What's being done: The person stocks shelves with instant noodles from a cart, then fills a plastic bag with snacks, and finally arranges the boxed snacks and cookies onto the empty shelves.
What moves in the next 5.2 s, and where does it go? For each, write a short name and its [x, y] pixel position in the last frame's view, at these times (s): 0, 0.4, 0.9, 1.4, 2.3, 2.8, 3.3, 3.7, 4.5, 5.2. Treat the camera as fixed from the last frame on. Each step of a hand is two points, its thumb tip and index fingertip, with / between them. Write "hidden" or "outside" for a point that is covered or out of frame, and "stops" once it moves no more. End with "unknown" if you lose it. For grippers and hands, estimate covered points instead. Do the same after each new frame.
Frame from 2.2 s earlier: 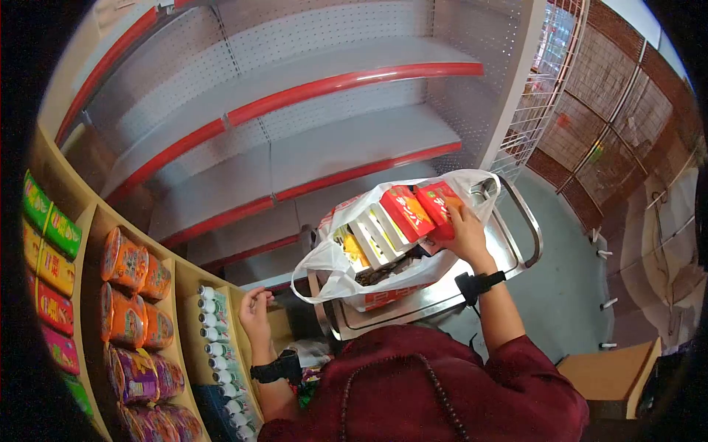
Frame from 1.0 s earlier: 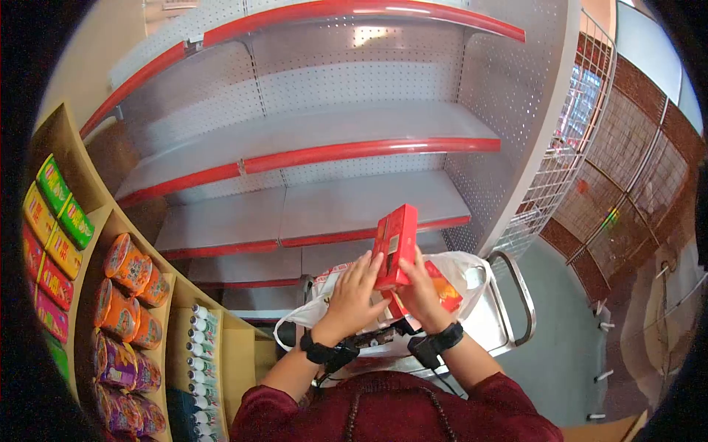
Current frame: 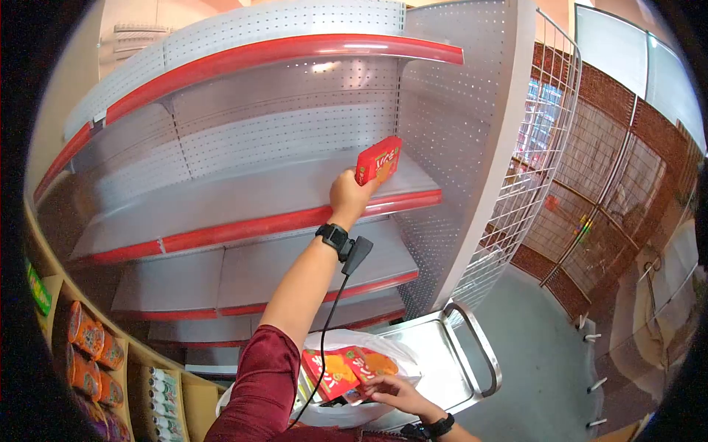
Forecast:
red cracker box: [378, 161] [387, 161] [386, 159] [344, 228] [291, 371] [317, 319] [376, 165] [394, 163] stops
left hand: [377, 181]/[363, 176] [381, 183]/[368, 175] [379, 177]/[366, 171] [325, 272]/[323, 253] [267, 376]/[254, 348] [290, 331]/[283, 315] [366, 183]/[346, 171] [386, 180]/[366, 165] [327, 289]/[326, 276] [306, 414]/[307, 396]
right hand: [374, 395]/[366, 384] [371, 391]/[363, 380] [372, 393]/[365, 381] [358, 386]/[353, 362] [337, 373]/[346, 347] [380, 368]/[386, 352] [366, 396]/[365, 382] [368, 396]/[364, 384] [377, 380]/[379, 367] [350, 398]/[346, 369]

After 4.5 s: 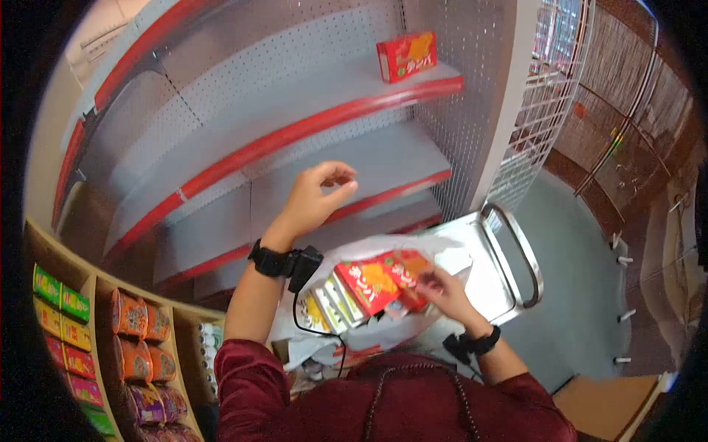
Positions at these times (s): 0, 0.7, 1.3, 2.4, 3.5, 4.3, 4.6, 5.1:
red cracker box: [367, 284] [367, 284] [352, 286] [349, 313] [347, 68] [359, 64] stops
left hand: [352, 185]/[349, 172] [347, 335]/[347, 314] [352, 316]/[335, 289] [330, 326]/[322, 292] [335, 77]/[316, 73] [351, 75]/[332, 68] [354, 73]/[335, 66] [357, 71]/[336, 66]
right hand: [418, 287]/[419, 273] [392, 311]/[385, 278] [372, 322]/[362, 301] [375, 323]/[364, 296] [410, 305]/[403, 287] stops

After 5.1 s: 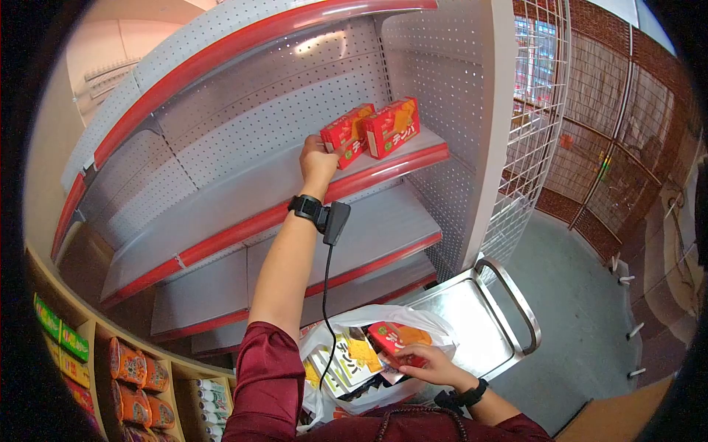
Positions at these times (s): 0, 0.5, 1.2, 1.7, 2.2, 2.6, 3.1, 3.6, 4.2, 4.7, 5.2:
red cracker box: [399, 340] [399, 340] [392, 351] [365, 364] [330, 362] [253, 196] [299, 155] [310, 146] stops
left hand: [343, 148]/[323, 142] [336, 150]/[303, 136] [342, 388]/[342, 368] [320, 371]/[324, 360] [297, 370]/[289, 344] [239, 218]/[226, 208] [289, 170]/[273, 163] [303, 160]/[288, 148] [305, 156]/[288, 144] [284, 163]/[258, 149] [268, 360]/[260, 339]
right hand: [403, 370]/[397, 355] [403, 367]/[399, 353] [396, 367]/[402, 333] [392, 396]/[385, 366] [384, 381]/[388, 354] [393, 382]/[392, 359] [390, 380]/[387, 359] [393, 374]/[389, 354] [396, 372]/[392, 352] [393, 371]/[391, 353] [405, 363]/[411, 340]

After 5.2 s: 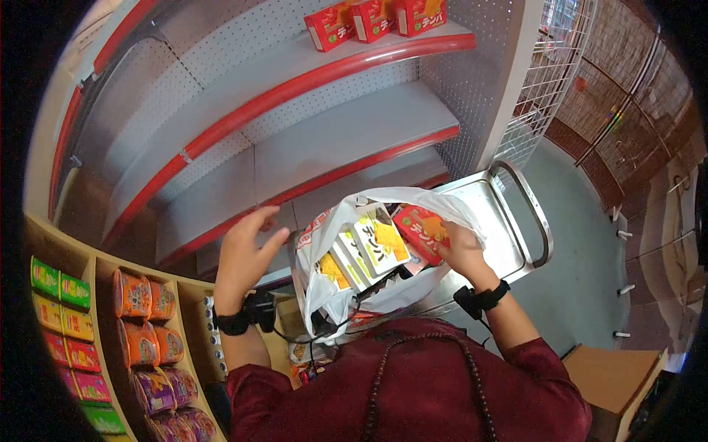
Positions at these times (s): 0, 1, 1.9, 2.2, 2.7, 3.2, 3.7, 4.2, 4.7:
red cracker box: [423, 231] [375, 246] [253, 63] [270, 54] [286, 45] stops
left hand: [289, 235]/[280, 212] [341, 266]/[335, 243] [236, 90]/[222, 90] [257, 66]/[239, 68] [275, 60]/[257, 56] [277, 57]/[259, 52] [279, 56]/[261, 52] [275, 57]/[258, 55] [274, 61]/[255, 56]
right hand: [433, 246]/[438, 221] [400, 283]/[402, 234] [426, 256]/[428, 228] [424, 249]/[424, 226] [414, 242]/[412, 223] [413, 244]/[410, 223] stops

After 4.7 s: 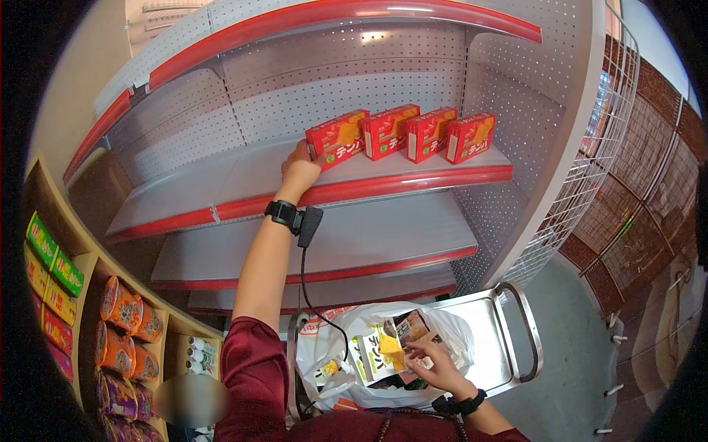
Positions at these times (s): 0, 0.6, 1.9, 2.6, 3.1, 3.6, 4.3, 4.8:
left hand: [324, 154]/[307, 141] [382, 144]/[357, 122] [423, 153]/[397, 120] [423, 156]/[398, 121] [460, 170]/[459, 151] [463, 174]/[463, 153] [328, 145]/[292, 119] [331, 155]/[297, 126]
right hand: [410, 364]/[410, 345] [413, 363]/[415, 344] [418, 364]/[419, 348] [419, 364]/[421, 348] [421, 364]/[422, 347] [423, 366]/[425, 347] [417, 366]/[418, 349] [414, 371]/[414, 352]

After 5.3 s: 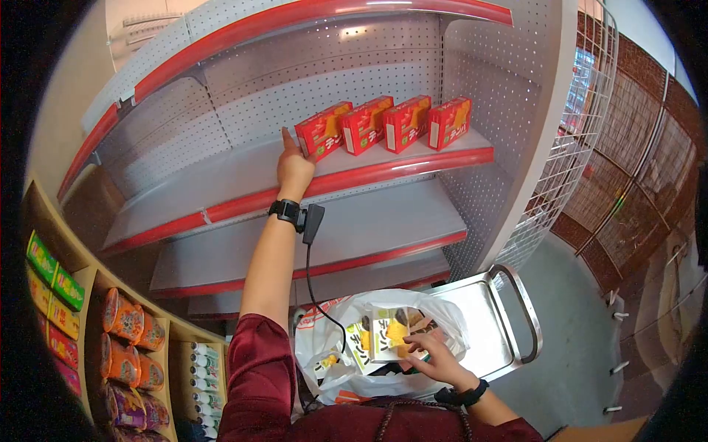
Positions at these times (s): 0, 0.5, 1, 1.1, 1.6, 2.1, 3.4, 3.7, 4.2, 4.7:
white and yellow cracker box: [391, 334] [416, 337] [413, 336] [413, 338] [402, 345] [361, 364] [286, 141] stops
left hand: [315, 152]/[280, 129] [314, 151]/[281, 127] [357, 370]/[360, 356] [352, 379]/[352, 367] [340, 366]/[332, 337] [333, 359]/[334, 346] [279, 156]/[261, 145] stops
right hand: [409, 359]/[408, 341] [413, 363]/[412, 345] [418, 346]/[422, 329] [412, 347]/[418, 326] [411, 356]/[429, 322] [389, 366]/[393, 336] [408, 348]/[408, 337] stops

